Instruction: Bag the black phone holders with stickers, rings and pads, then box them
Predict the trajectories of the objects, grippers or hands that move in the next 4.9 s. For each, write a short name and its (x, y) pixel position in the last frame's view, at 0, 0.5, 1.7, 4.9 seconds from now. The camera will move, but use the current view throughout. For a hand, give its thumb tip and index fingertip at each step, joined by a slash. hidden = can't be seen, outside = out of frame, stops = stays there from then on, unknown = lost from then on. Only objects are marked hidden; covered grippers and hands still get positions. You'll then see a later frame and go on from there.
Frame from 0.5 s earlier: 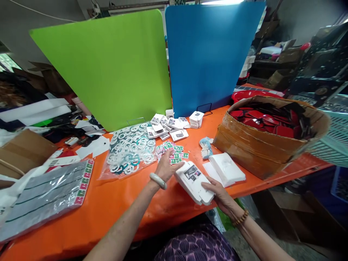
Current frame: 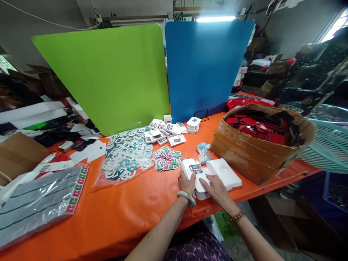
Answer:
white printed carton: (196, 173) (195, 174) (168, 184) (177, 238)
right hand: (200, 179)/(201, 176) (196, 171)/(194, 168) (153, 192)/(162, 186) (171, 233)/(173, 235)

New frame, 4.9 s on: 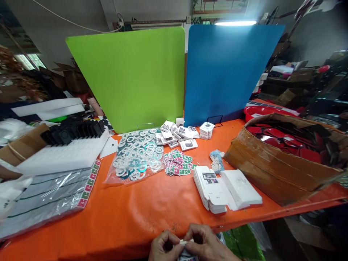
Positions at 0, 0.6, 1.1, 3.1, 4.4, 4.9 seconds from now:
white printed carton: (185, 251) (182, 136) (187, 136) stops
white foam tray of black phone holders: (68, 151) (68, 151) (68, 151) (68, 153) (79, 163) (103, 153)
left hand: (183, 243)/(178, 247) (144, 196)/(143, 196) (134, 189)/(134, 193) (38, 158)/(35, 158) (58, 183)/(58, 178) unknown
right hand: (185, 247)/(187, 249) (175, 141)/(178, 139) (126, 159)/(127, 156) (110, 145)/(110, 151) (119, 143)/(120, 142) unknown

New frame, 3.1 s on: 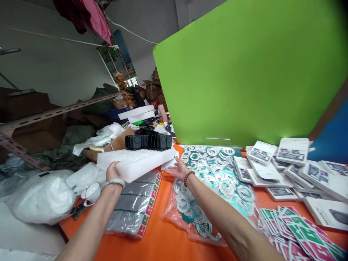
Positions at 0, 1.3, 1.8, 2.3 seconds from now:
white foam tray of black phone holders: (139, 159) (146, 183) (172, 179) (201, 174)
left hand: (120, 162)/(118, 161) (127, 203)/(128, 198) unknown
right hand: (174, 157)/(172, 161) (190, 166)/(191, 164) unknown

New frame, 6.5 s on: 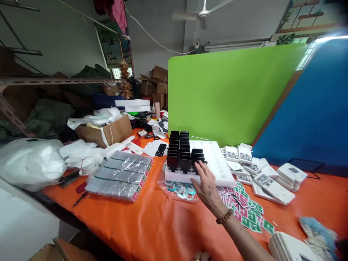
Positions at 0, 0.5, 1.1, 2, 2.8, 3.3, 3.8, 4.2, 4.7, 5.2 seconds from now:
right hand: (195, 178)/(195, 164) (197, 173)/(197, 161) (191, 168)/(189, 155) (191, 169)/(189, 157) (191, 169)/(189, 157) (191, 169)/(190, 157) (191, 169)/(189, 157) (191, 169)/(190, 157) (190, 162)/(190, 152) (188, 158)/(188, 152)

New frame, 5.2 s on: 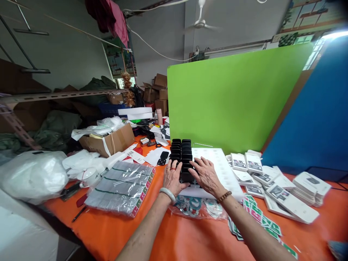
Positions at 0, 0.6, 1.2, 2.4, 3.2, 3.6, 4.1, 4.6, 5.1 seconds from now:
left hand: (187, 184)/(182, 163) (187, 183)/(182, 164) (187, 183)/(183, 164) (190, 180)/(179, 154) stops
right hand: (190, 169)/(190, 162) (190, 170)/(190, 163) (190, 170)/(190, 164) (181, 158)/(184, 154) stops

